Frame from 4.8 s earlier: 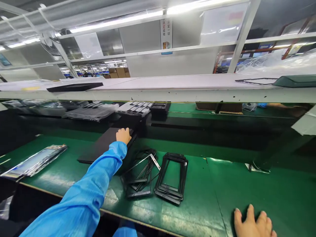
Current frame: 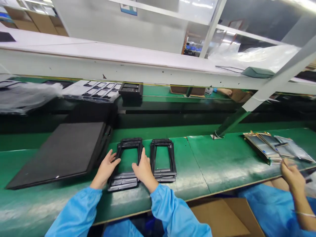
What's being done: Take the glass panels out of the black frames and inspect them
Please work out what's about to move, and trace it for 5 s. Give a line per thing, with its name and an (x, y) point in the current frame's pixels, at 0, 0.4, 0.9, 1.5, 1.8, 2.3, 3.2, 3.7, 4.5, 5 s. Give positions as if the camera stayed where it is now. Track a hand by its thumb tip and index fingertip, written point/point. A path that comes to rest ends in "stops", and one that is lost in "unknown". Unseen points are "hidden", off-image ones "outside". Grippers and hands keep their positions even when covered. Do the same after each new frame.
stack of black plastic frames: (126, 163) (123, 145) (128, 156) (130, 161) stops
black plastic frame: hidden hidden hidden hidden (130, 160) (128, 163) (175, 193) (176, 196) (178, 199) (178, 199)
black-bordered glass panel: hidden hidden (217, 173) (217, 173) (217, 174) (214, 183) (181, 199) (180, 199) stops
left hand: (120, 157)/(114, 148) (118, 154)/(108, 144) (120, 157)/(117, 149) (123, 150)/(119, 144) (124, 145)/(122, 142) (120, 144)/(118, 139) (163, 178)/(164, 165) (167, 171)/(164, 157) (164, 180)/(162, 164) (164, 179)/(162, 164)
right hand: (134, 165)/(143, 148) (137, 161)/(144, 144) (138, 157)/(144, 145) (178, 156)/(179, 148) (205, 172)/(207, 165) (221, 196)/(213, 188) (188, 192)/(192, 178) (188, 192)/(192, 178) stops

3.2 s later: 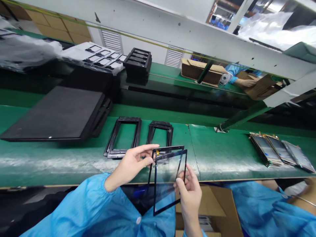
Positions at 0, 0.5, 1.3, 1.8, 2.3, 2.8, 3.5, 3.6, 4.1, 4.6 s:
black plastic frame: (165, 175) (166, 178) (167, 181) (167, 180) (164, 190) (165, 194) (162, 182) (163, 183) (163, 180) (159, 189)
black-bordered glass panel: (170, 182) (170, 183) (167, 182) (167, 181) (166, 190) (168, 194) (166, 182) (167, 182) (167, 180) (161, 189)
left hand: (155, 159)/(159, 146) (161, 153)/(161, 139) (156, 161)/(157, 146) (156, 160)/(157, 146) (156, 168)/(159, 156) (154, 172)/(158, 161) (151, 163)/(147, 153) (150, 164)/(145, 154) (149, 162)/(148, 150) (163, 173)/(169, 168)
right hand: (179, 176)/(185, 164) (178, 177)/(186, 164) (177, 178)/(184, 163) (176, 177)/(184, 164) (190, 168)/(191, 156) (186, 168)/(182, 167) (198, 170)/(189, 173) (198, 170)/(190, 175) (193, 175)/(189, 170) (185, 176)/(181, 171)

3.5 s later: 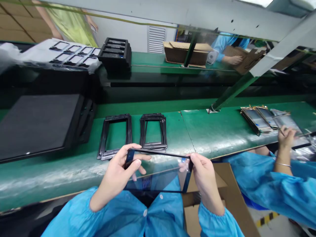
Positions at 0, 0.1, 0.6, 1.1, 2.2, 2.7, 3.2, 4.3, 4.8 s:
black plastic frame: (157, 172) (158, 173) (157, 170) (155, 179) (163, 178) (164, 172) (175, 156) (167, 161) (171, 153)
black-bordered glass panel: (157, 172) (158, 173) (157, 170) (155, 179) (163, 178) (164, 172) (175, 156) (167, 161) (171, 153)
left hand: (142, 157)/(137, 148) (141, 158)/(136, 149) (141, 156)/(139, 145) (157, 164)/(163, 158) (155, 163)/(159, 150) (146, 156)/(148, 146) (160, 161)/(163, 154) (155, 169)/(159, 146) (146, 160)/(154, 152)
right hand: (191, 153)/(184, 158) (191, 153)/(184, 160) (187, 159)/(183, 155) (178, 162)/(175, 157) (193, 152)/(182, 148) (191, 158)/(188, 154) (179, 155)/(189, 141) (172, 157)/(181, 141) (178, 153)/(185, 143)

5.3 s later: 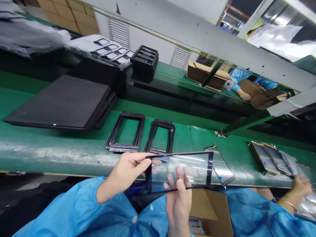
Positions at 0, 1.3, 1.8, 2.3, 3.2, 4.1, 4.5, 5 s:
black plastic frame: (179, 172) (52, 104) (62, 107) stops
black-bordered glass panel: (179, 172) (52, 104) (62, 107) stops
black plastic frame: hidden hidden (126, 132) (141, 146) (165, 178) (166, 181) (164, 192) (165, 194)
black-bordered glass panel: (221, 167) (221, 167) (198, 177) (197, 189) (169, 190) (170, 183) (170, 191) (175, 193)
left hand: (153, 159)/(159, 159) (24, 99)/(12, 90) (127, 114)/(124, 112) (131, 128)/(133, 118) (156, 160)/(159, 149) (157, 161)/(159, 148) (158, 167)/(159, 154) (156, 171)/(161, 158)
right hand: (179, 178)/(183, 169) (212, 158)/(219, 152) (187, 183)/(195, 171) (203, 187)/(210, 177) (174, 180)/(181, 167) (175, 179)/(184, 165) (189, 175)/(195, 159) (187, 171)/(183, 169)

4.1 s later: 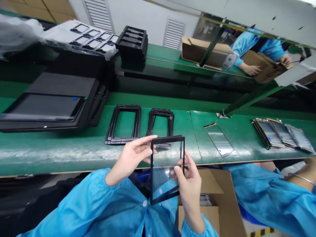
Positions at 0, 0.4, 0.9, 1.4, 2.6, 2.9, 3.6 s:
black plastic frame: (167, 167) (168, 178) (172, 180) (167, 167) (165, 176) (170, 176) (172, 174)
black-bordered glass panel: (167, 170) (166, 178) (169, 180) (165, 167) (164, 176) (168, 176) (171, 174)
left hand: (155, 150)/(156, 136) (156, 155)/(157, 143) (155, 159)/(159, 146) (151, 150)/(150, 138) (167, 160)/(174, 152) (163, 153)/(164, 144) (159, 156)/(160, 144)
right hand: (176, 164)/(185, 150) (190, 159)/(195, 143) (187, 156)/(183, 154) (198, 158)/(188, 161) (182, 163)/(174, 152) (193, 156)/(181, 157) (199, 158)/(190, 152)

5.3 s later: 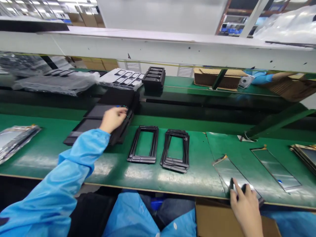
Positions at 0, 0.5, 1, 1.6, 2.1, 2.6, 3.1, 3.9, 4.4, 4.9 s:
black plastic frame: hidden (145, 140) (173, 177) (179, 182) (180, 189) (179, 189) (168, 176) (176, 182) (178, 183) (180, 189)
black-bordered glass panel: (236, 180) (219, 193) (181, 185) (181, 190) (182, 191) (180, 191) (179, 196) (184, 196) (182, 197) (182, 193)
left hand: (127, 110)/(125, 116) (143, 125)/(142, 122) (165, 163)/(167, 150) (168, 165)/(169, 152) (169, 170)/(170, 155) (167, 169)/(169, 154) (162, 162)/(169, 160) (164, 166)/(168, 154) (164, 166)/(168, 154) (168, 169)/(170, 157)
right hand: (231, 189)/(230, 183) (239, 214)/(239, 205) (188, 186)/(196, 170) (189, 188)/(196, 173) (190, 190)/(198, 174) (189, 190)/(196, 175) (188, 194)/(195, 177) (193, 196)/(203, 182) (192, 196)/(201, 181) (191, 194)/(200, 179)

